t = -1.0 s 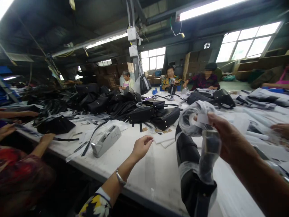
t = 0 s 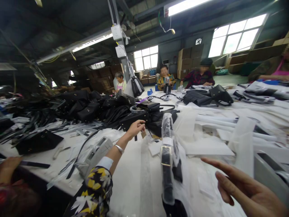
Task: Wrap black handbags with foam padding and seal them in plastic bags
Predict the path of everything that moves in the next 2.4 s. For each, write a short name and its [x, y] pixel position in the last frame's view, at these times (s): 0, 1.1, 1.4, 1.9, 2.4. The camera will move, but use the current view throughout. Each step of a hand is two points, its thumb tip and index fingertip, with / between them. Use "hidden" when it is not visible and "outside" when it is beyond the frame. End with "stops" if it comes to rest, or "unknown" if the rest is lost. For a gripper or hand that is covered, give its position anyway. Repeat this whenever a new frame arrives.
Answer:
brown hang tag with string: [144, 134] [173, 164] [197, 213] [189, 215] [163, 209]
left hand: [146, 124]/[146, 123] [165, 144]/[165, 137] [184, 168]/[176, 157] [182, 165]/[182, 168] [166, 155]/[165, 157]
right hand: [217, 176]/[206, 161] [189, 164]/[184, 148] [195, 171]/[191, 150] [191, 174]/[187, 151] [176, 194]/[169, 165]

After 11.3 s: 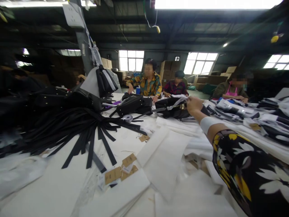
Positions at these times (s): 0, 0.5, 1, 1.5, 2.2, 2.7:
black handbag with gold clasp: [172, 108] [233, 178] hidden hidden hidden hidden
right hand: [184, 99]/[186, 98] outside unknown

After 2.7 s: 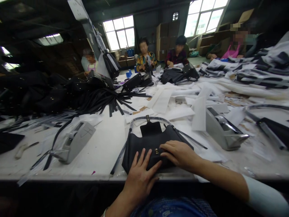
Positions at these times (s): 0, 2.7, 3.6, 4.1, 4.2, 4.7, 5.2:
white foam sheet: hidden [161, 129] [151, 147] [153, 148] [153, 147] [155, 146] [156, 146]
right hand: [162, 156]/[160, 151] [162, 140]/[155, 137] [169, 164]/[151, 154] [167, 166]/[152, 156] [167, 168]/[152, 156] [165, 161]/[157, 148] [166, 157]/[157, 154]

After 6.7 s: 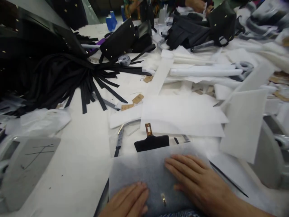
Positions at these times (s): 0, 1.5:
white foam sheet: [158, 180] [158, 188]
left hand: [141, 197]/[147, 183] [145, 180]/[142, 169]
right hand: [175, 185]/[165, 168] [171, 170]/[170, 164]

